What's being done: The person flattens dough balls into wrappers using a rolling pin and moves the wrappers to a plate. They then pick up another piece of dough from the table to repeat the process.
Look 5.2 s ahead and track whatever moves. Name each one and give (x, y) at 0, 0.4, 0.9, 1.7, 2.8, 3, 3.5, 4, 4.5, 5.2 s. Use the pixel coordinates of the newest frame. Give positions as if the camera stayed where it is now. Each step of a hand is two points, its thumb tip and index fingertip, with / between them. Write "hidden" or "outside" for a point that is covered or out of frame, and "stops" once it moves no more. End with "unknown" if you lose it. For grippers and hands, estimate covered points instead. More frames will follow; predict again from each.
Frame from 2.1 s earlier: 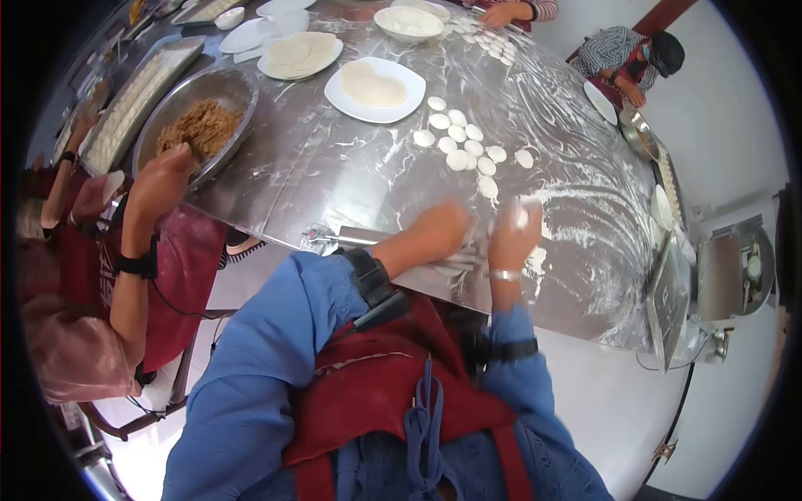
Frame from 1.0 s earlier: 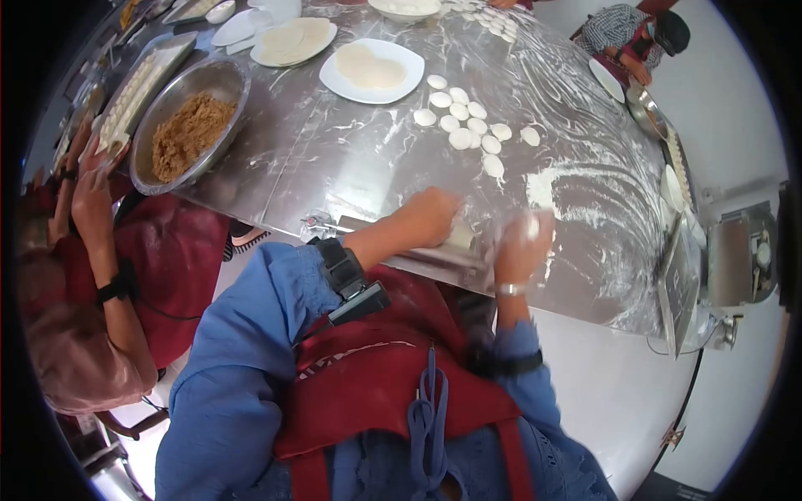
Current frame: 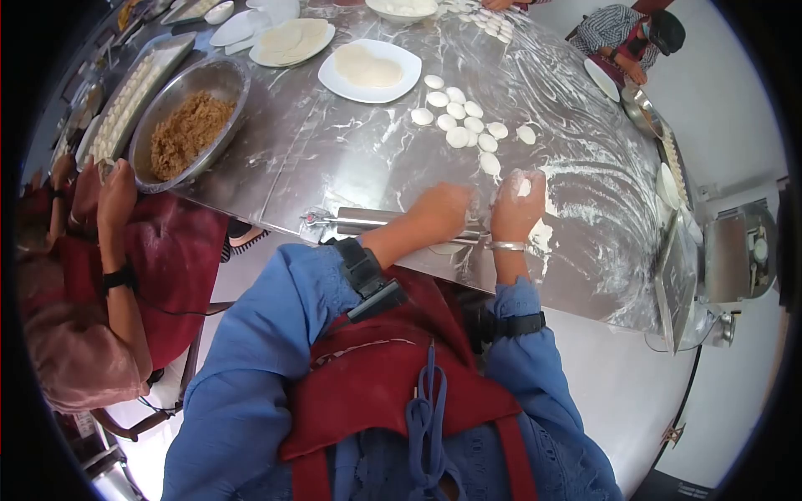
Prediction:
steel rolling pin with handle: (407, 225) (407, 228) (408, 227) (418, 256) (421, 252) (421, 254) (435, 261) (407, 229) (404, 219) (410, 240)
white dough piece: (449, 242) (448, 242) (449, 243) (370, 87) stops
white dough piece: (489, 163) (489, 163) (489, 163) (489, 163) (439, 211) (440, 226) (446, 229) (451, 216) (454, 214) (454, 231)
left hand: (462, 211)/(467, 204) (458, 214)/(463, 207) (464, 213)/(462, 206) (475, 161)/(480, 147) (436, 204)/(442, 195) (444, 216)/(444, 213) (440, 223)/(443, 213) (457, 220)/(451, 212) (454, 201)/(454, 197) (443, 217)/(446, 215)
right hand: (514, 179)/(519, 185) (516, 186)/(521, 191) (513, 176)/(517, 182) (521, 217)/(523, 224) (524, 214)/(523, 217) (516, 212)/(523, 204) (523, 220)/(538, 208) (518, 187)/(521, 195) (506, 158)/(511, 164) (513, 210)/(521, 214)

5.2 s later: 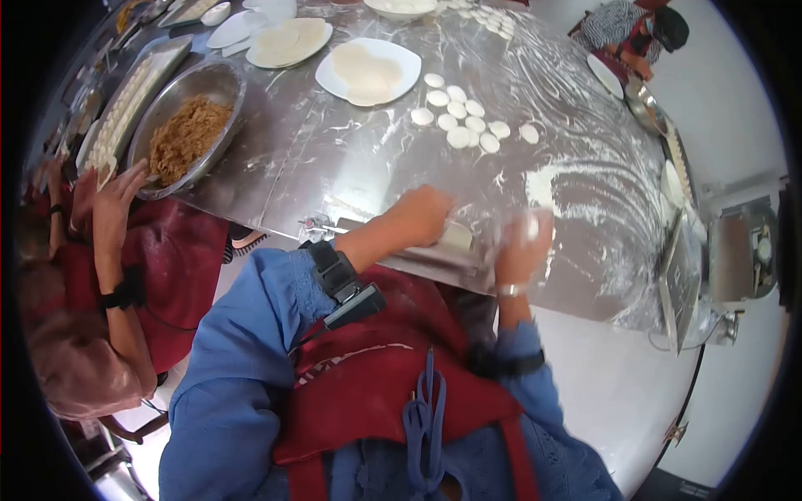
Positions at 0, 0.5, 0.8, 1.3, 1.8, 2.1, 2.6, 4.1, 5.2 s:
white dough piece: (455, 234) (459, 232) (456, 231) (454, 233) (454, 233) (451, 238) (455, 237) (451, 228) (351, 64)
white dough piece: (457, 138) (457, 138) (457, 138) (457, 138) (457, 138) (457, 138) (457, 138) (457, 138) (403, 203)
left hand: (443, 220)/(447, 218) (454, 216)/(450, 211) (448, 209)/(453, 207) (444, 217)/(448, 211) (451, 218)/(457, 211) (447, 211)/(449, 210) (450, 214)/(451, 210) (455, 221)/(448, 211) (406, 205)/(403, 188)
right hand: (515, 213)/(523, 217) (515, 197)/(520, 201) (514, 206)/(520, 211) (516, 222)/(520, 225) (516, 190)/(523, 195) (517, 232)/(521, 238) (520, 220)/(522, 226) (518, 207)/(524, 215) (516, 223)/(518, 229)

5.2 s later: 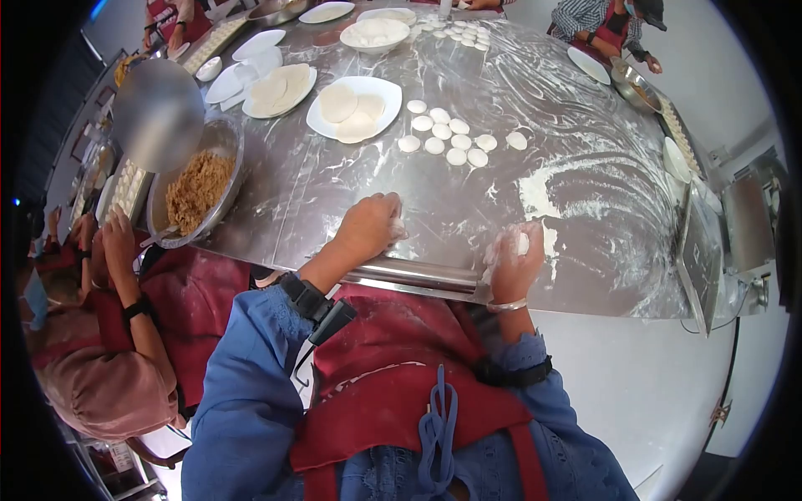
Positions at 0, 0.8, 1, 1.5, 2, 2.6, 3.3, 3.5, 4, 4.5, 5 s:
steel rolling pin with handle: (409, 273) (414, 277) (408, 276) (408, 268) (407, 252) (407, 261) (403, 247) (409, 271) (403, 259) (405, 251) (405, 251)
white dough piece: (395, 229) (403, 240) (405, 243) (432, 230) (453, 238) (451, 246) (449, 241) (453, 251) (458, 250) (455, 255) (453, 259)
left hand: (400, 230)/(396, 215) (404, 251)/(404, 231) (406, 237)/(404, 229) (432, 225)/(428, 214) (458, 233)/(450, 231) (451, 234)/(442, 228) (452, 222)/(447, 216) (441, 236)/(439, 232) (450, 235)/(448, 231) (455, 229)/(453, 224) (453, 226)/(452, 222)
right hand: (507, 232)/(510, 237) (506, 198)/(485, 185) (546, 210)/(527, 197) (506, 226)/(506, 226) (498, 182)/(499, 192) (504, 208)/(508, 213) (492, 169)/(495, 171) (508, 213)/(510, 224) (504, 210)/(508, 213) (501, 190)/(504, 196) (500, 182)/(502, 186)

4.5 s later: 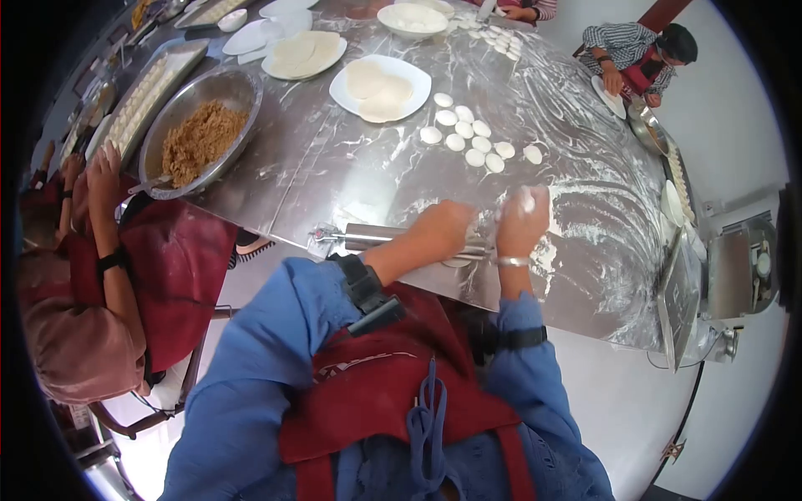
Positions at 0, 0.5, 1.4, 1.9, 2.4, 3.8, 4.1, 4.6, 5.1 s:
steel rolling pin with handle: (414, 242) (414, 242) (415, 247) (413, 260) (416, 266) (413, 248) (416, 264) (415, 261) (413, 248)
white dough piece: (457, 254) (455, 257) (457, 255) (457, 253) (370, 92) stops
white dough piece: (430, 135) (430, 135) (430, 135) (430, 135) (432, 136) (459, 245) (455, 252) (458, 255) (463, 251)
left hand: (467, 229)/(465, 224) (465, 225)/(465, 222) (466, 230)/(462, 222) (458, 239)/(454, 235) (430, 129)/(433, 122) (459, 236)/(454, 231) (455, 234)/(451, 227) (456, 239)/(450, 233) (460, 234)/(459, 230)
right hand: (520, 200)/(522, 206) (519, 192)/(521, 197) (519, 202)/(522, 204) (526, 236)/(527, 240) (524, 232)/(527, 236) (521, 209)/(521, 214) (523, 236)/(521, 240) (518, 230)/(521, 234) (521, 209)/(524, 215)

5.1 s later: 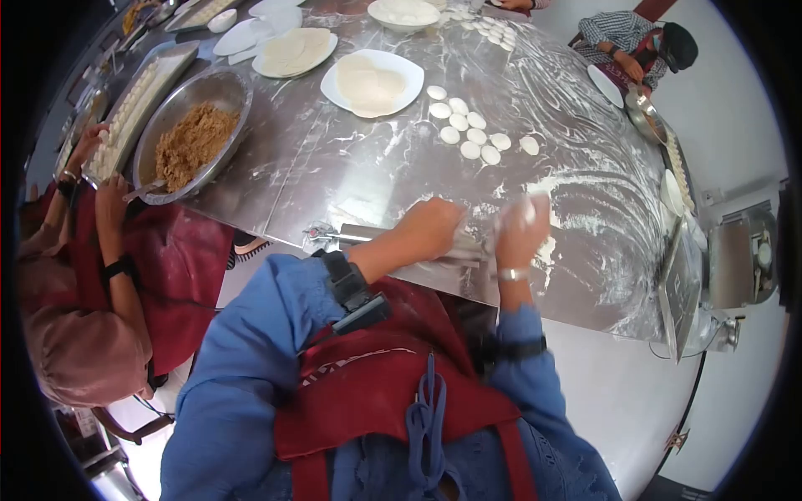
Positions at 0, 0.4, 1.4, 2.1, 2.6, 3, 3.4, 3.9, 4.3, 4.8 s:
steel rolling pin with handle: (409, 244) (409, 245) (410, 238) (409, 258) (410, 247) (413, 268) (422, 269) (433, 269) (446, 281) (427, 266)
white dough piece: (460, 245) (461, 243) (457, 253) (459, 248) (457, 247) (433, 164) (357, 77) stops
white dough piece: (470, 150) (470, 150) (470, 150) (470, 150) (470, 150) (470, 150) (473, 149) (426, 194) (439, 248) (446, 252)
left hand: (457, 229)/(455, 224) (456, 225)/(459, 223) (469, 219)/(470, 217) (458, 230)/(457, 225) (463, 236)/(462, 227) (420, 143)/(418, 134) (469, 150)/(477, 139) (431, 189)/(429, 180) (442, 245)/(447, 237) (450, 233)/(444, 232)
right hand: (518, 202)/(521, 208) (519, 209)/(520, 215) (519, 186)/(519, 192) (517, 236)/(518, 241) (519, 216)/(521, 220) (526, 238)/(525, 245) (519, 230)/(519, 237) (513, 225)/(520, 225) (522, 230)/(529, 230) (512, 224)/(522, 219)

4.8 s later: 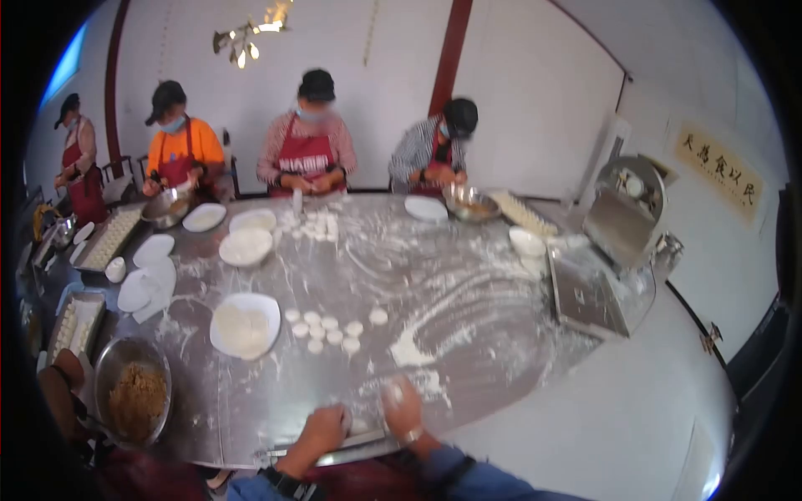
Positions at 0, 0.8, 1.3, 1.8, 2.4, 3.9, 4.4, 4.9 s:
steel rolling pin with handle: (341, 446) (332, 449) (323, 439) (321, 432) (332, 447) (324, 435) (323, 433) (327, 439)
left hand: (348, 416)/(344, 417) (346, 416)/(340, 414) (352, 415)/(350, 413) (352, 404)/(350, 402) stops
right hand: (381, 389)/(386, 382) (387, 388)/(391, 389) (380, 377)/(384, 378) (371, 364)/(375, 366) (387, 393)/(389, 393) (378, 370)/(382, 373) (370, 363)/(375, 365) unknown

